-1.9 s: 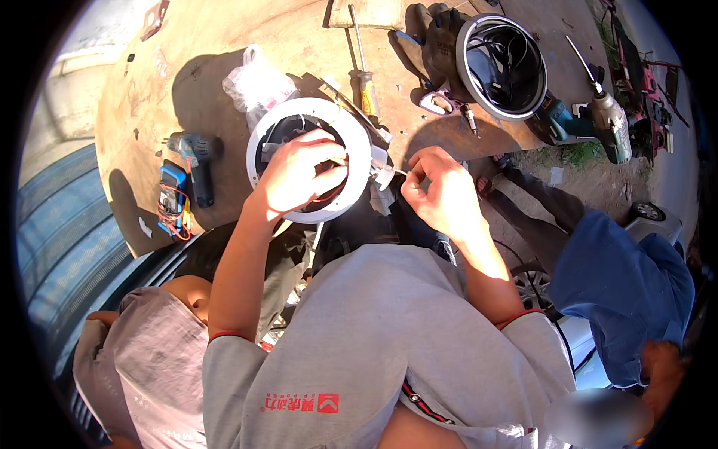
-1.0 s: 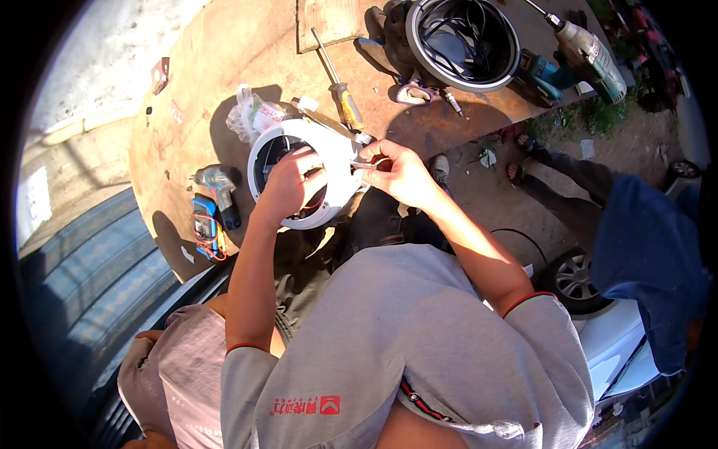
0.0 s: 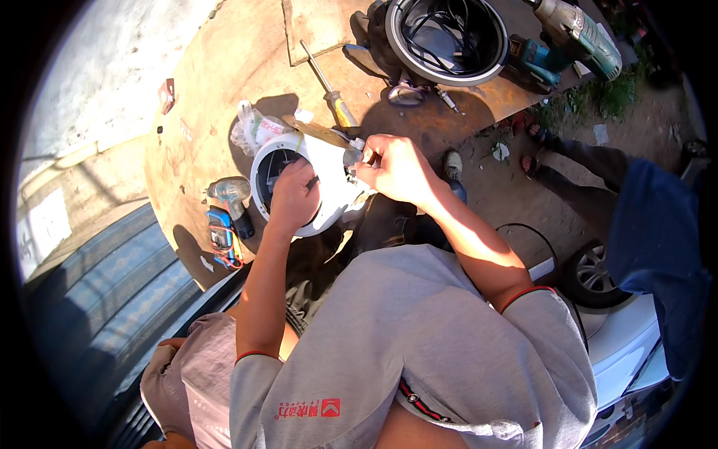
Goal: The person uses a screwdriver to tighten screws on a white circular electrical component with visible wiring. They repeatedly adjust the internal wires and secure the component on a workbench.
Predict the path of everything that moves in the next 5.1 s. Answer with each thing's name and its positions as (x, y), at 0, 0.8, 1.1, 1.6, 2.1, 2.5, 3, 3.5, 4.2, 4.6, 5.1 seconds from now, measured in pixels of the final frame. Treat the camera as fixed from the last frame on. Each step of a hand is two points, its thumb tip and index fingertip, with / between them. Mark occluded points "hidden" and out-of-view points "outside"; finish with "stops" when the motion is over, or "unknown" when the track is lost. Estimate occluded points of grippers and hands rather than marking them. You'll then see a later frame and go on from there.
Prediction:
short white sleeved wire: (365, 164) (358, 169) (360, 161) (361, 165) (354, 166) (401, 138) (409, 125) (407, 119) stops
right hand: (364, 170)/(370, 165) (360, 174)/(355, 168) (356, 170)/(355, 167) (360, 172)/(352, 169) (353, 172)/(347, 167) (394, 139)/(392, 134) (403, 137)/(415, 110) (351, 188)/(349, 170) (356, 189)/(339, 174) (349, 185)/(338, 179) (342, 182)/(337, 176)

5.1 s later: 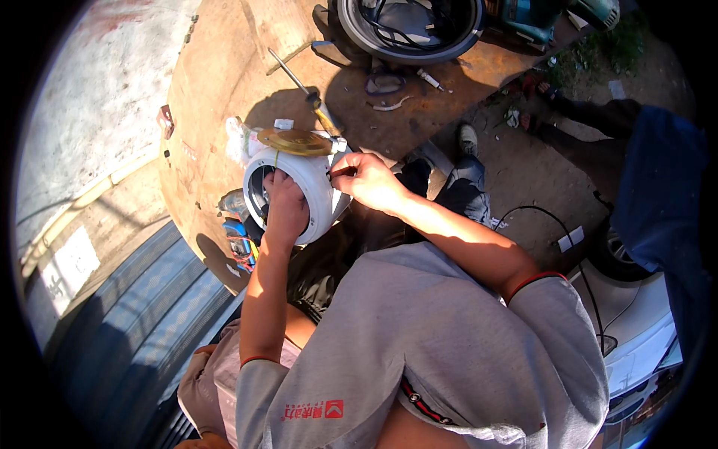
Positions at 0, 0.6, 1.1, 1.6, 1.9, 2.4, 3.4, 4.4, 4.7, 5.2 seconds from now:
left hand: (310, 193)/(318, 180) (309, 190)/(310, 181) (307, 193)/(309, 185) (306, 190)/(303, 182) (300, 187)/(293, 176) (300, 190)/(293, 181) (306, 184)/(306, 180) (308, 184)/(306, 185) stops
right hand: (335, 183)/(331, 178) (339, 182)/(337, 178) (338, 179)/(340, 177) (344, 171)/(350, 174) (347, 168)/(347, 168) (345, 175)/(342, 171) (344, 172)/(345, 171) (352, 187)/(353, 175) (352, 184)/(348, 167) (351, 184)/(348, 164)

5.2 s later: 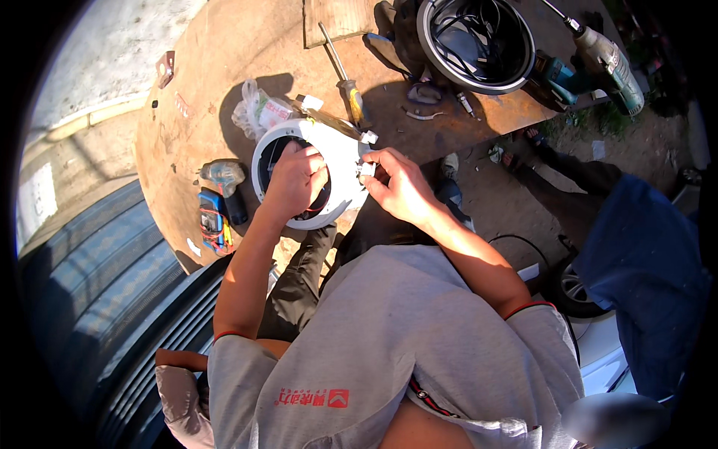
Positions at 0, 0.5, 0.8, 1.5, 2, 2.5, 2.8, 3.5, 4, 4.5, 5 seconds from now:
left hand: (324, 172)/(319, 175) (327, 171)/(329, 168) (326, 170)/(325, 171) (334, 168)/(334, 167) (336, 167)/(336, 164) (317, 175)/(314, 160) (373, 185)/(385, 177) (375, 161)/(381, 146) (378, 166)/(381, 154) (373, 161)/(378, 152) (374, 161)/(380, 154)
right hand: (366, 180)/(367, 159) (423, 124)/(426, 119) (415, 111)/(422, 111) (374, 158)/(373, 159) (372, 159)/(370, 161) (375, 156)/(376, 156) (374, 156)/(373, 155) (368, 151)/(370, 145) (376, 155)/(380, 157) (370, 153)/(369, 153) (381, 132)/(381, 130)

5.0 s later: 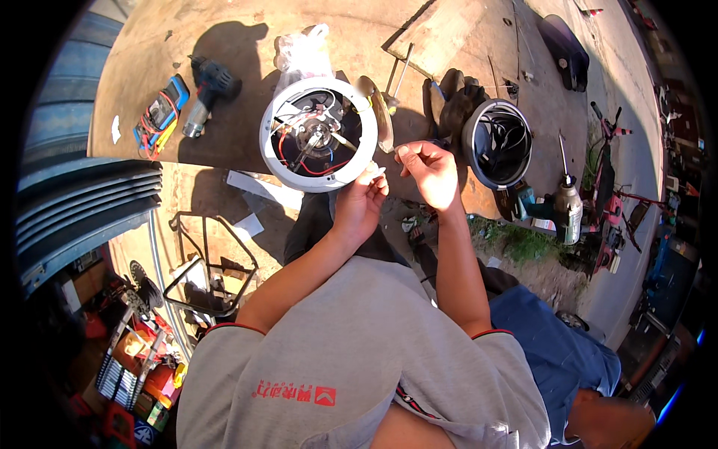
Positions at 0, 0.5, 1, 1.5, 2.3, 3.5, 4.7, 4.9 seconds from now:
yellow-handled screwdriver: (394, 98) (407, 84) (496, 170) (471, 162) (462, 149) (464, 150) stops
left hand: (369, 169)/(374, 167) (369, 169)/(374, 167) (368, 169)/(372, 169) (369, 169)/(372, 167) (367, 168)/(376, 164) (368, 172)/(378, 170) (342, 148)/(345, 147) (344, 149)/(347, 146)
right hand: (401, 153)/(397, 151) (401, 102)/(418, 105) (544, 167)/(559, 152) (514, 157)/(529, 142) (490, 145)/(525, 110) (484, 138)/(527, 106) (483, 143)/(529, 116) (481, 144)/(528, 116)

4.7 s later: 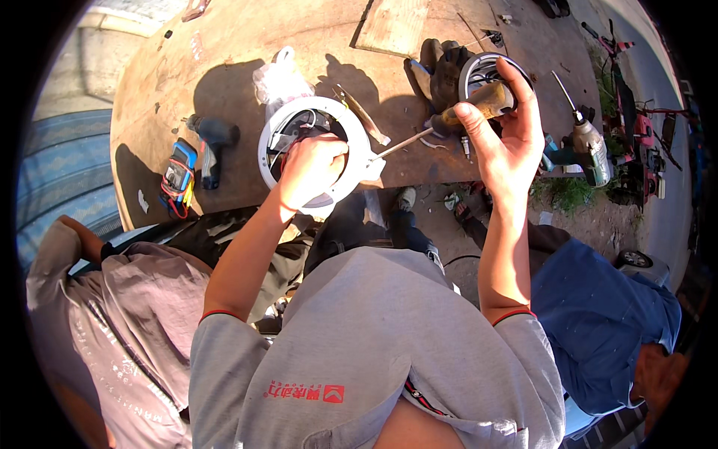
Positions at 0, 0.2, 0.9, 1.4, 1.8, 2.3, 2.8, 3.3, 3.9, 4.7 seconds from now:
white round electric cooker housing: (315, 152) (315, 151) (314, 151) (311, 147) (340, 144) (355, 142) (312, 150) (320, 149) (313, 150) (314, 149)
yellow-handled screwdriver: (435, 127) (435, 127) (431, 126) (436, 125) (425, 107) (428, 91) (424, 100) (452, 118) (435, 141) (439, 135)
left hand: (341, 157)/(344, 155) (344, 157)/(347, 153) (346, 159)/(344, 156) (330, 146)/(327, 150) (368, 142)/(366, 136) (377, 152)/(378, 132) (350, 164)/(352, 135) (370, 167)/(362, 146) (378, 171)/(365, 146) (375, 170)/(364, 147)
right hand: (458, 109)/(496, 62) (456, 111)/(495, 63) (457, 112)/(495, 60) (430, 105)/(477, 64) (415, 84)/(463, 43) (428, 74)/(467, 36) (433, 91)/(463, 39) (444, 109)/(483, 59) (449, 118)/(490, 64) (452, 118)/(493, 70)

